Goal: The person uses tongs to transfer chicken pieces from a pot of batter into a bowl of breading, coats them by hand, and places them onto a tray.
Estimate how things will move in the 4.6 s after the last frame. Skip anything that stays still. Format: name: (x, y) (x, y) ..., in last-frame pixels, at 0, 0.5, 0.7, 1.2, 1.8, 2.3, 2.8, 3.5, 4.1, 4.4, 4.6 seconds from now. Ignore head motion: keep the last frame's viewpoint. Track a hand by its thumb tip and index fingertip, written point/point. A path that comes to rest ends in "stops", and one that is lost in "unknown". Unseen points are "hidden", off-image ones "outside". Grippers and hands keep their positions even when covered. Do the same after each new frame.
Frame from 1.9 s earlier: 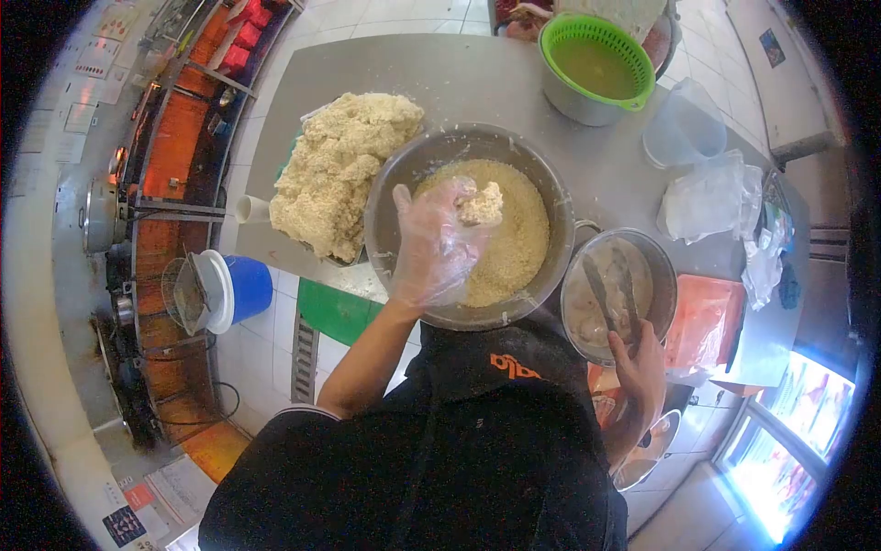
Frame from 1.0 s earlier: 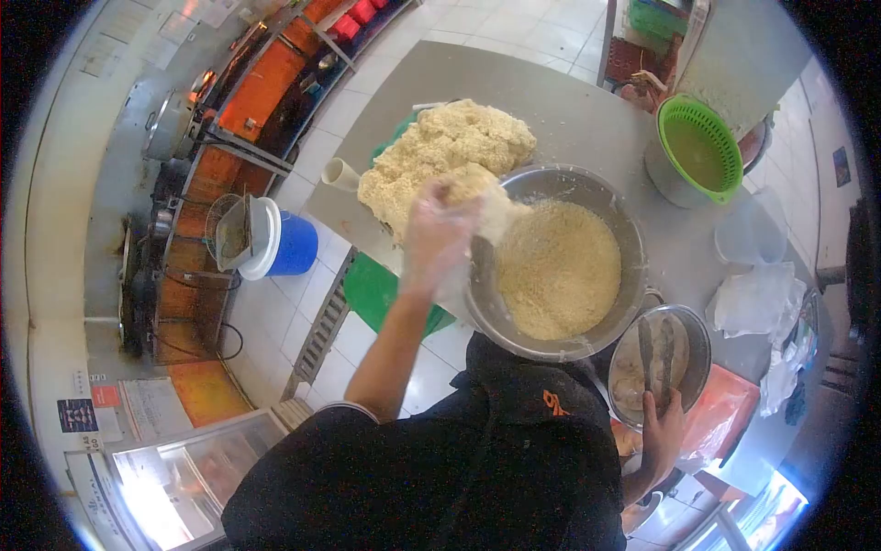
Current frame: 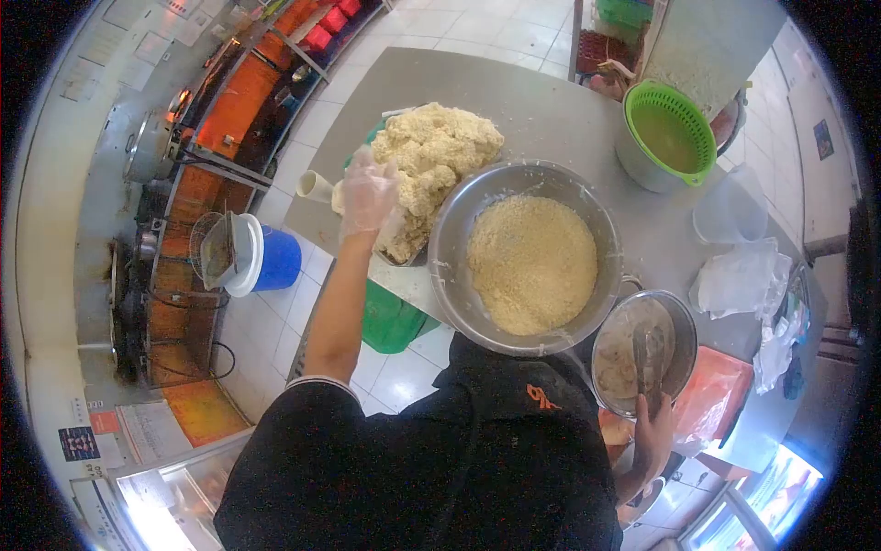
metal tongs: (648, 372) (660, 372) (652, 373) (637, 385) (629, 383) (659, 383) (653, 380) (664, 379) (650, 372) (631, 368) (657, 375)
chicken piece: hidden hidden hidden hidden (611, 350) (653, 337) (653, 338) (654, 341) (654, 327) (617, 327) (639, 329)
left hand: (394, 166)/(375, 163) (421, 183)/(386, 158) (429, 185)/(400, 160) (467, 208)/(446, 174) (534, 323)/(541, 308) (540, 315)/(541, 291) (538, 309)/(536, 284) (538, 314)/(533, 283) (548, 311)/(542, 283) (547, 311)/(544, 280) (546, 301)/(538, 273)
right hand: (642, 398)/(658, 392) (653, 402)/(665, 396) (650, 402)/(662, 397) (639, 406)/(654, 406) (637, 404)/(642, 399) (649, 416)/(659, 415) (648, 400)/(664, 406) (663, 406)/(664, 404) (646, 403)/(653, 398) (638, 399)/(642, 391) (659, 408)/(660, 403)

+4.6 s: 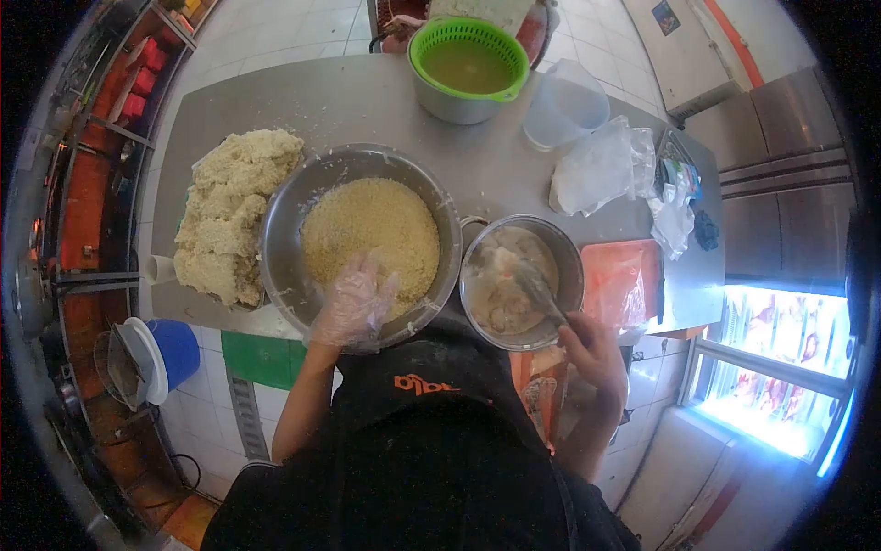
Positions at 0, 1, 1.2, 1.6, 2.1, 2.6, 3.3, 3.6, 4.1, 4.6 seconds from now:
metal tongs: (542, 299) (570, 298) (578, 307) (590, 306) (500, 297) (524, 268) (529, 273) (535, 266) (549, 271) (564, 275)
chicken piece: (505, 262) (546, 255) (553, 263) (555, 261) (440, 258) (359, 258) (347, 261) (344, 266) (341, 273) (337, 280)
left hand: (391, 281)/(374, 257) (395, 292)/(385, 268) (390, 284)/(376, 263) (435, 317)/(432, 303) (333, 276)/(328, 264) (364, 287)/(320, 248) (391, 283)/(357, 253) (424, 255)/(403, 235) (384, 313)/(357, 308) (370, 296)/(335, 271)
right hand: (561, 330)/(562, 323) (577, 328)/(574, 328) (585, 342)/(580, 341) (595, 347)/(590, 340) (527, 333)/(522, 321) (536, 306)/(543, 289) (533, 310)/(549, 290) (538, 303)/(551, 282) (550, 306)/(563, 289) (559, 312)/(568, 295)

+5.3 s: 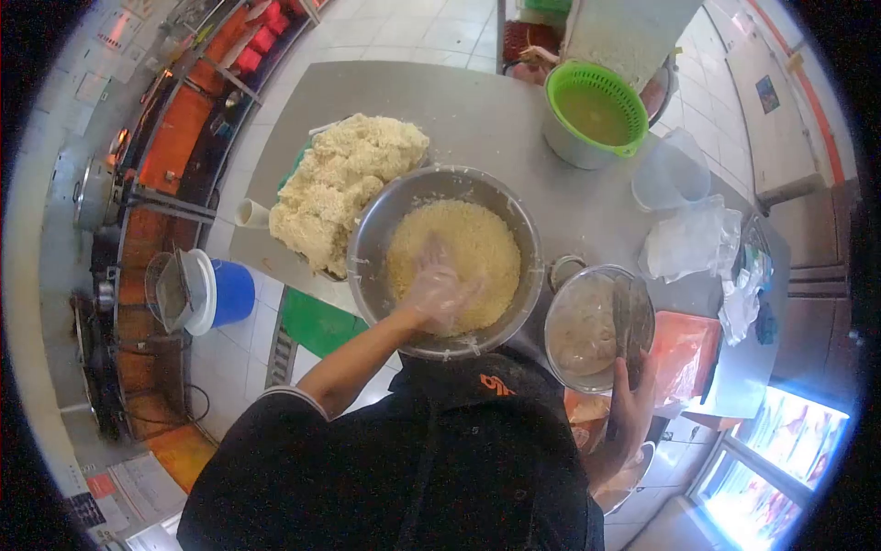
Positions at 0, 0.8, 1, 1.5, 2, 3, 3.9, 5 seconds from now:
metal tongs: (629, 332) (627, 330) (630, 323) (631, 325) (616, 329) (621, 320) (610, 323) (611, 321)
chicken piece: (442, 263) (451, 245) (465, 268) (461, 280) hidden hidden hidden hidden
left hand: (477, 277)/(440, 243) (460, 278)/(449, 236) (470, 301)/(456, 248) (480, 304)/(453, 277) (493, 302)/(477, 256) (473, 272)/(438, 236) (483, 317)/(466, 309) (502, 325)/(494, 292)

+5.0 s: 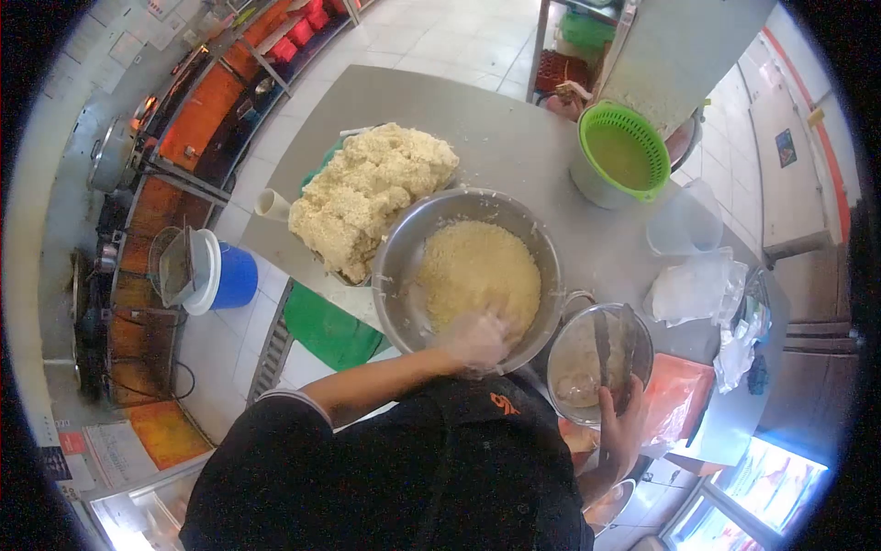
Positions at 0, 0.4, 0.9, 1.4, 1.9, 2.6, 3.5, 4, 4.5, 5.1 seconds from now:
chicken piece: hidden (474, 327) (474, 306) (474, 285) (474, 265) hidden hidden (485, 315) (481, 289) (475, 257)
left hand: (509, 350)/(504, 317) (477, 336)/(482, 312) (499, 307)/(469, 258) (484, 281)/(465, 276) (487, 278)/(481, 272) (497, 341)/(470, 296) (523, 319)/(514, 277) (498, 325)/(494, 318) (503, 284)/(480, 255) (487, 268)/(466, 272)

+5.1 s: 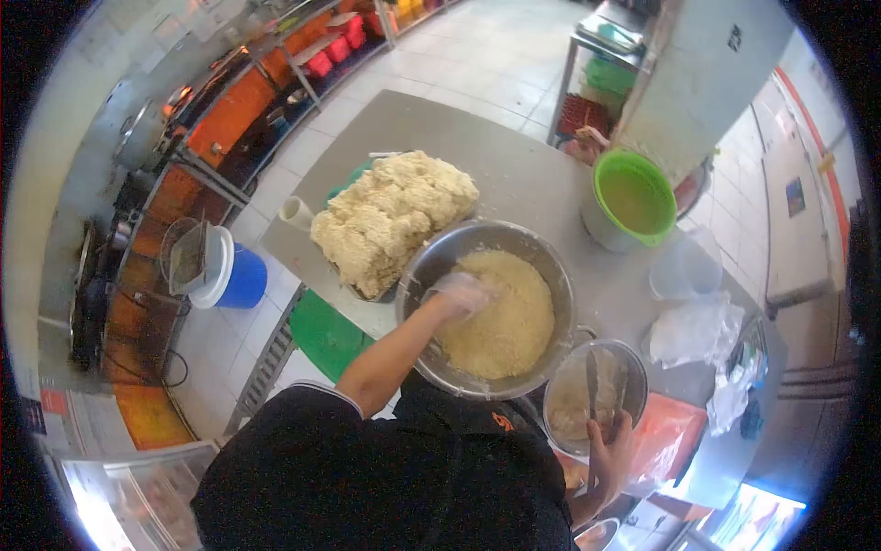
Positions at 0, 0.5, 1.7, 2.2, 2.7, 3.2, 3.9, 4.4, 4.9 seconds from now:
metal tongs: (606, 395) (604, 393) (602, 393) (609, 394) (612, 399) (614, 408) (622, 413) (608, 399) (608, 408)
chicken piece: (485, 287) (484, 284) (389, 193) (397, 192) hidden hidden hidden hidden hidden
left hand: (495, 297)/(475, 300) (487, 299)/(469, 291) (393, 195)/(375, 199) (403, 183)/(396, 179) (437, 197)/(396, 168) (404, 198)/(374, 179) (371, 235)/(360, 223) (476, 320)/(474, 291) (467, 312)/(472, 295)
right hand: (590, 425)/(619, 411) (590, 421)/(618, 408) (590, 419)/(617, 405) (596, 423)/(619, 410) (598, 429)/(622, 419) (603, 440)/(625, 430) (616, 438)/(627, 436) (607, 417)/(621, 417) (610, 428)/(613, 431)

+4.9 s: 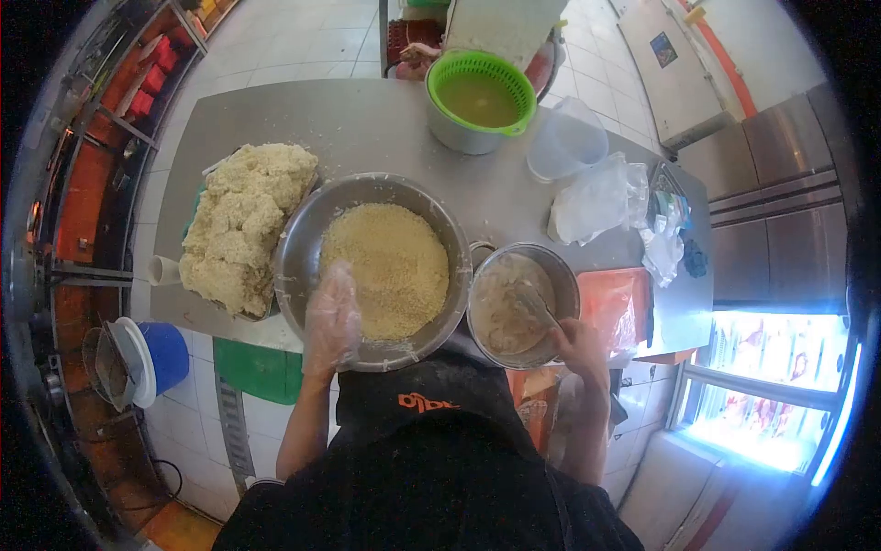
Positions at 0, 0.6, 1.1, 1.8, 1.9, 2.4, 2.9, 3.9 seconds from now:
metal tongs: (541, 311) (504, 336) (495, 323) (557, 322) (544, 314) (498, 303) (546, 320) (519, 319)
chicken piece: hidden hidden hidden hidden hidden hidden (534, 286) (504, 285)
left hand: (348, 289)/(345, 268) (356, 284)/(356, 266) (356, 297)/(359, 278) (383, 297)/(386, 271) (382, 298)/(383, 270) (385, 305)/(388, 289) (380, 306)/(380, 288) (377, 303)/(376, 275)
right hand: (553, 330)/(558, 331) (513, 358)/(530, 355) (502, 347)/(516, 343) (549, 341)/(561, 346) (541, 343)/(555, 347) (504, 322)/(512, 321) (551, 342)/(551, 350) (529, 342)/(531, 345)

